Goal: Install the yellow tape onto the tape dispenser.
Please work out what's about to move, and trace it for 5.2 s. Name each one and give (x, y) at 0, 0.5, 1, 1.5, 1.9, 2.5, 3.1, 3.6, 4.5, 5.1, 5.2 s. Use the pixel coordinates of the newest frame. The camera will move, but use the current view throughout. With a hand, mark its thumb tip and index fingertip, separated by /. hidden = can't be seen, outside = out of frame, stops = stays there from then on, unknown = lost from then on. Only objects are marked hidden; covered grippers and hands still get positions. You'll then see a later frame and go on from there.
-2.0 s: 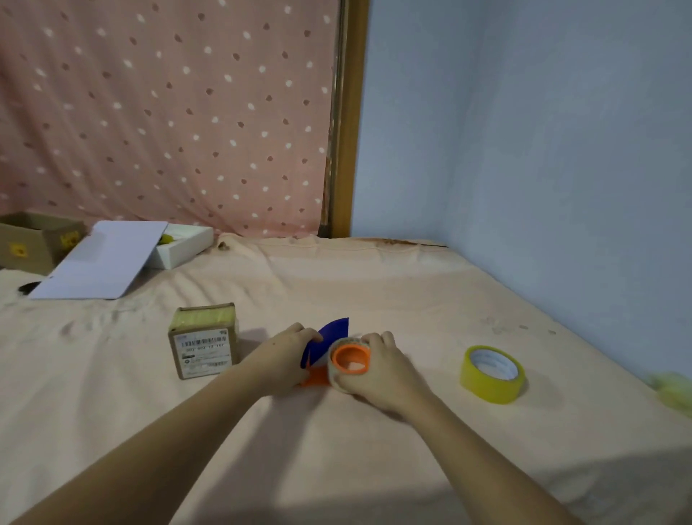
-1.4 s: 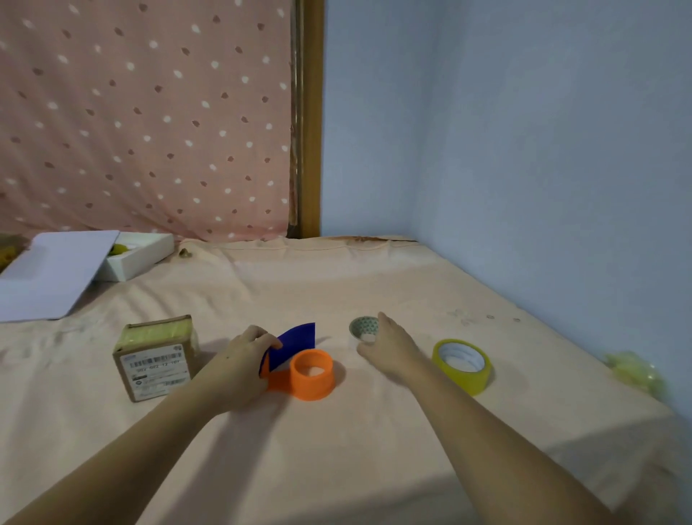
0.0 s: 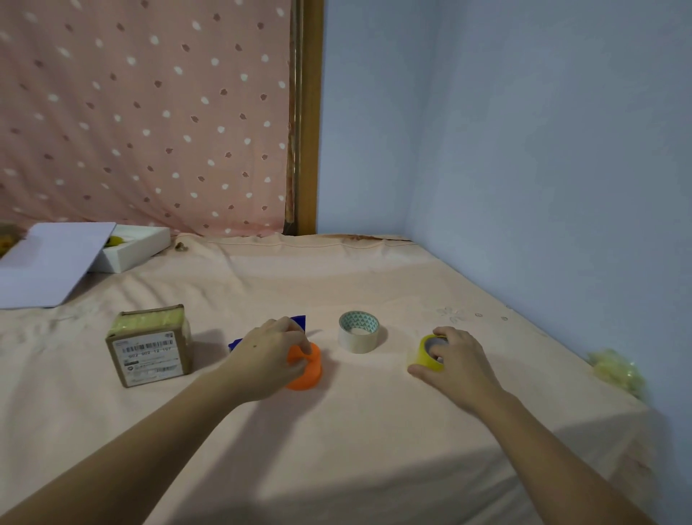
yellow tape roll: (437, 356) (431, 354) (430, 360) (404, 355) (327, 376) (304, 363) (296, 362) (287, 368) (291, 374) (286, 378) (286, 377)
blue and orange tape dispenser: (287, 352) (286, 352) (282, 353) (281, 353) (254, 354) (254, 354) (254, 354) (237, 352) (220, 360) stops
left hand: (302, 357)/(311, 350) (300, 359)/(308, 349) (297, 361)/(304, 352) (297, 357)/(308, 341) (297, 333)/(302, 326) (271, 336)/(261, 331) (269, 377)/(250, 381) (266, 380)/(250, 383) (234, 372)/(242, 352) (257, 368)/(243, 354) (255, 370)/(243, 356)
right hand: (409, 370)/(429, 368) (407, 374)/(414, 367) (417, 369)/(412, 350) (383, 328)/(383, 330) (296, 336)/(297, 344) (306, 343)/(302, 322) (289, 334)/(286, 328) (277, 371)/(269, 348) (256, 358)/(255, 361) (256, 357)/(258, 362) (255, 359)/(258, 356)

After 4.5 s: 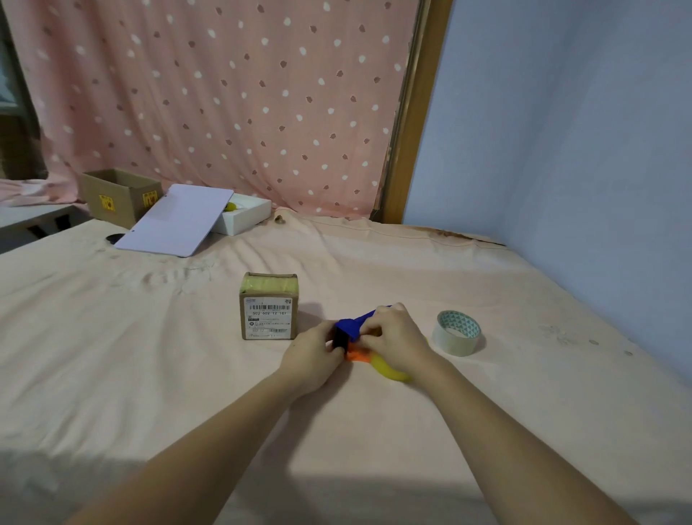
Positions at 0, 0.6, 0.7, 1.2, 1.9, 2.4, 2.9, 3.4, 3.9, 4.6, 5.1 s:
yellow tape roll: (391, 360) (386, 363) (387, 363) (393, 358) (392, 355) (395, 363) (398, 357) (397, 358) (396, 358) (403, 351) (412, 361)
blue and orange tape dispenser: (360, 336) (359, 334) (359, 334) (358, 336) (364, 333) (363, 334) (363, 330) (360, 331) (362, 330) (377, 337) (386, 344)
left hand: (340, 347)/(345, 329) (360, 347)/(345, 331) (357, 349)/(345, 333) (347, 342)/(341, 335) (347, 343)/(344, 332) (355, 348)/(350, 325) (348, 345)/(352, 329) (345, 349)/(349, 333) (354, 341)/(350, 333) (341, 339)/(343, 337) (330, 336)/(327, 340)
right hand: (358, 337)/(356, 340) (358, 337)/(358, 342) (357, 338)/(359, 335) (353, 347)/(360, 333) (370, 357)/(365, 341) (364, 340)/(365, 346) (359, 347)/(363, 346) (356, 344)/(360, 346) (353, 344)/(360, 349) (392, 377)/(384, 317) (420, 403)/(398, 323)

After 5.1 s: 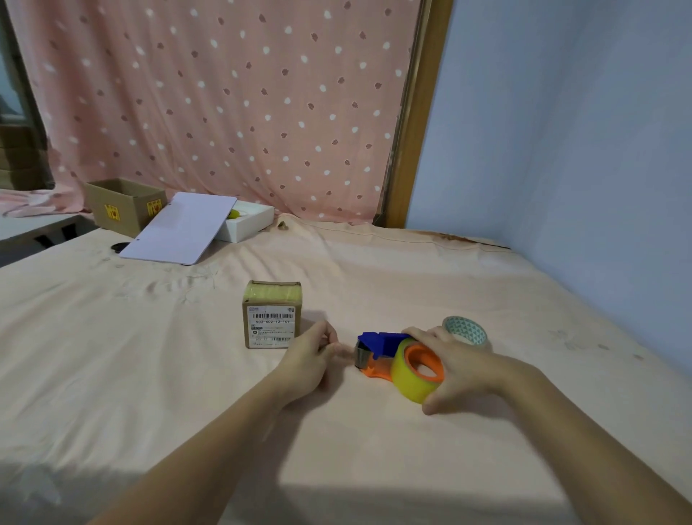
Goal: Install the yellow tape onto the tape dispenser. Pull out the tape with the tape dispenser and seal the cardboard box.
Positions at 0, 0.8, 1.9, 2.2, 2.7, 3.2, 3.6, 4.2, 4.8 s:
yellow tape roll: (418, 370) (428, 363) (341, 292) (335, 260) (338, 256) (341, 257) (348, 258) (352, 274) (379, 280)
blue and orange tape dispenser: (391, 355) (400, 345) (310, 271) (306, 247) (311, 250) (314, 252) (322, 256) (327, 267) (353, 269)
left hand: (334, 345)/(332, 349) (328, 349)/(333, 347) (244, 271)/(231, 253) (209, 263)/(189, 256) (230, 293)/(216, 289) (235, 297)/(228, 295) (239, 264)/(236, 269) (269, 285)/(265, 281) (267, 289)/(281, 298)
right hand: (428, 413)/(404, 331) (428, 353)/(425, 327) (315, 247)/(315, 242) (304, 223)/(302, 220) (302, 227)/(303, 231) (303, 230)/(306, 235) (309, 239)/(310, 244) (318, 246)/(319, 253) (347, 247)/(346, 254)

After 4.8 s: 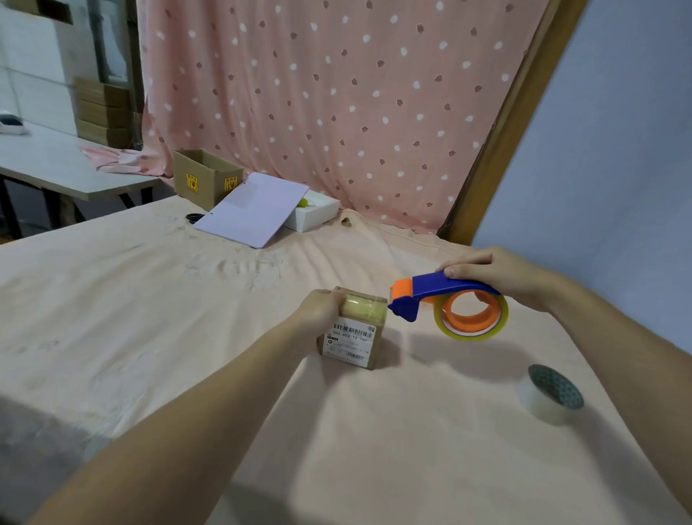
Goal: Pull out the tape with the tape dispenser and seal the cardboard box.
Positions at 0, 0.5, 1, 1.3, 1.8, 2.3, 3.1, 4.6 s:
yellow tape roll: (470, 311) (486, 322) (485, 356) (488, 376) (507, 401) (482, 399) (470, 364) (542, 371)
blue and orange tape dispenser: (441, 292) (456, 299) (455, 322) (459, 341) (475, 358) (451, 362) (439, 344) (530, 331)
small cardboard box with white label: (353, 329) (356, 330) (363, 328) (372, 335) (373, 342) (372, 342) (371, 344) (376, 342)
left hand: (340, 294)/(352, 306) (341, 297)/(351, 311) (367, 287)/(356, 279) (368, 295)/(372, 297) (402, 309)/(375, 303) (401, 309)/(372, 300) (402, 312)/(372, 304) (409, 312)/(375, 302)
right hand: (441, 267)/(434, 273) (460, 274)/(449, 280) (462, 295)/(453, 298) (463, 319)/(456, 312) (487, 345)/(476, 333) (456, 343)/(447, 341) (430, 320)/(431, 329) (543, 332)/(543, 325)

